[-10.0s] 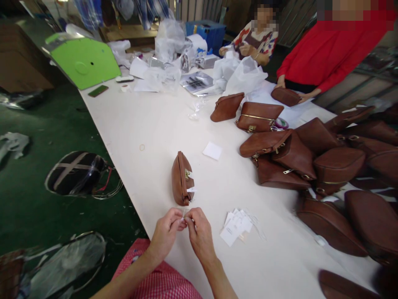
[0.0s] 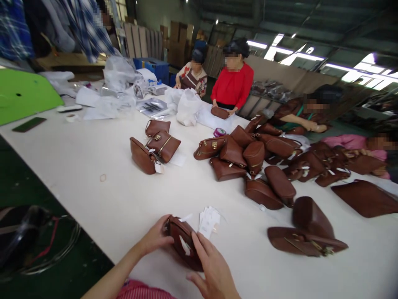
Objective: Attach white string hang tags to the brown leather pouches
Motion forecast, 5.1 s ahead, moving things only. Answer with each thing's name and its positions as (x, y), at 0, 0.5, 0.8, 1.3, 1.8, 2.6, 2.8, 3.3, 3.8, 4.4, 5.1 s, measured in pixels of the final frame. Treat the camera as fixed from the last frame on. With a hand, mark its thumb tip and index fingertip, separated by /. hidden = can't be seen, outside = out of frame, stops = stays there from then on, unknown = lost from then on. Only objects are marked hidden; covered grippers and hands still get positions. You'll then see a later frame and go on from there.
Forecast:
brown leather pouch with gold clasp: (184, 243) (176, 240) (172, 242) (179, 239) (182, 226) (177, 225) (178, 227) (178, 227) (179, 226) (175, 223) (168, 227)
white string hang tag: (205, 230) (205, 230) (205, 230) (205, 230) (205, 230) (206, 230) (216, 228) (216, 237) (217, 237) (207, 239) (206, 246)
left hand: (173, 240)/(174, 217) (171, 211)/(175, 203) (172, 228)/(182, 208) (188, 224)/(198, 219) (194, 212)/(201, 213) (193, 235)/(218, 227) (202, 269)/(209, 274) (223, 282)/(229, 279) (206, 225)/(207, 222) (206, 223)/(205, 223) (213, 243)/(216, 244)
right hand: (196, 272)/(192, 234) (174, 278)/(178, 235) (161, 293)/(162, 241) (165, 274)/(157, 254) (171, 265)/(169, 240) (215, 222)/(212, 223) (227, 230)/(223, 233) (240, 256)/(235, 264) (218, 245)/(212, 241) (228, 250)/(224, 257) (207, 265)/(209, 262)

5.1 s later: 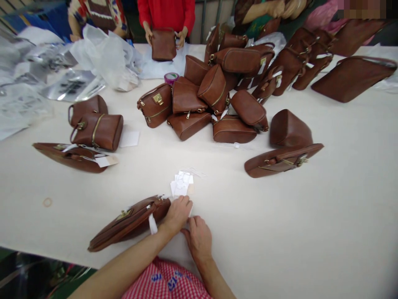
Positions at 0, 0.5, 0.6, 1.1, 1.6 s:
white string hang tag: (186, 212) (187, 215) (188, 216) (186, 221) (191, 222)
left hand: (186, 210)/(192, 208) (185, 216)/(186, 215) (185, 215)/(185, 216) (183, 217)/(188, 218) (188, 221)/(194, 220)
right hand: (189, 228)/(189, 226) (204, 224)/(199, 222) (198, 222)/(195, 220) (198, 220)/(195, 225) (197, 220)/(200, 223)

